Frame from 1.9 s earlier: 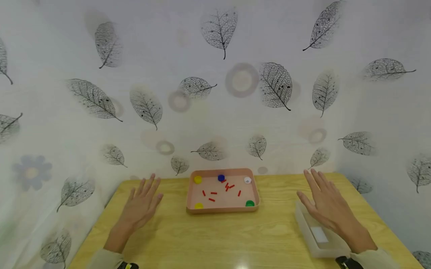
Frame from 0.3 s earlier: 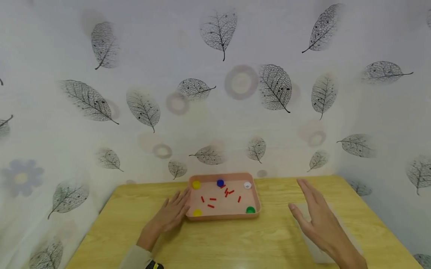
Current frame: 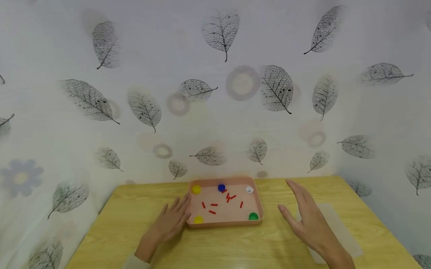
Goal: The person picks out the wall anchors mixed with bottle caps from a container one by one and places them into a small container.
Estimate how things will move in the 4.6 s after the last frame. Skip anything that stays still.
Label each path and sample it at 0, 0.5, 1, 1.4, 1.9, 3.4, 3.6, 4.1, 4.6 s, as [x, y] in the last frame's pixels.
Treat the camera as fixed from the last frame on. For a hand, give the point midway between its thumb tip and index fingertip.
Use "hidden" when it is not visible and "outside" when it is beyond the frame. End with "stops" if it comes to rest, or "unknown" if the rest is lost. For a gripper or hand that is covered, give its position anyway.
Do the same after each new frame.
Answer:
pink plastic tray: [224, 203] [227, 212] [228, 218] [230, 223] [231, 227] stops
red wall anchor: [241, 204] [241, 204] [241, 204] [241, 204] [241, 204] [249, 220] [249, 222] [248, 216] [256, 218]
left hand: [189, 205] [190, 215] [191, 223] [193, 229] [195, 234] [196, 225] stops
right hand: [283, 193] [268, 195] [255, 200] [253, 210] [252, 221] [251, 229] [250, 229] [249, 224] [257, 224]

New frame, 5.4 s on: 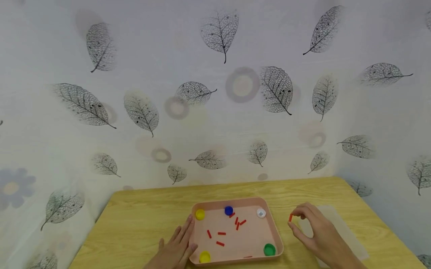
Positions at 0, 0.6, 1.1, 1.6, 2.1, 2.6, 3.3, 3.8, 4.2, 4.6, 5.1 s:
red wall anchor: [290, 217] [311, 218] [322, 222] [314, 233] stops
right hand: [291, 222] [312, 223] [321, 228] [322, 227] [302, 223] [274, 221] [251, 216] [247, 219] stops

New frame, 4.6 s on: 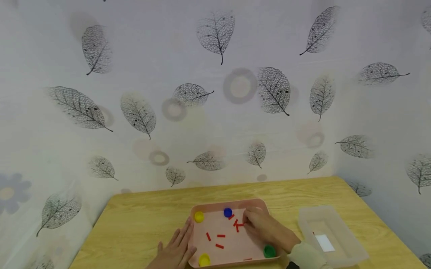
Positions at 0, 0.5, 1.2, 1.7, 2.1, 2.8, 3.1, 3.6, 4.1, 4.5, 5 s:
red wall anchor: [241, 225] [244, 221] [251, 217] [260, 212] [267, 212] [288, 208] [300, 205] [314, 208] [319, 224] [323, 237] [323, 237]
right hand: [244, 225] [247, 224] [255, 221] [264, 219] [271, 219] [293, 214] [303, 212] [316, 213] unknown

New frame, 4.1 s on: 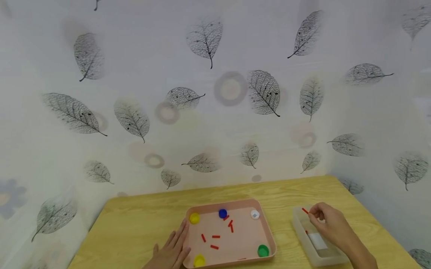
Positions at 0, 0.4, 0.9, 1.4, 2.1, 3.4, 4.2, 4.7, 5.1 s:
red wall anchor: [305, 222] [309, 234] stops

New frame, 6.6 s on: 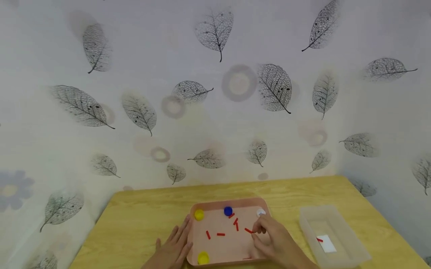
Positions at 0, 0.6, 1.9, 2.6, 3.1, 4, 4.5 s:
red wall anchor: [249, 230] [273, 229] [329, 231] [331, 261] stops
right hand: [254, 236] [278, 237] [334, 239] [332, 241] [310, 235] [258, 233] [246, 231]

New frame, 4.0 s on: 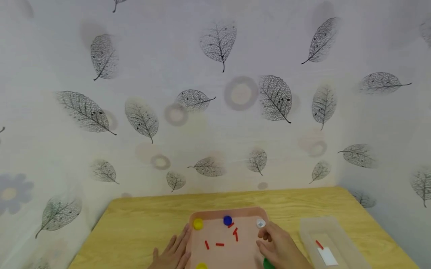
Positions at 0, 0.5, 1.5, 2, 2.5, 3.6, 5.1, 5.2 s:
red wall anchor: [236, 237] [236, 237] [235, 236] [235, 237] [237, 234] [271, 229] [314, 218] [314, 218]
right hand: [259, 241] [246, 240] [238, 240] [239, 240] [242, 238] [275, 236] [318, 223] [319, 223]

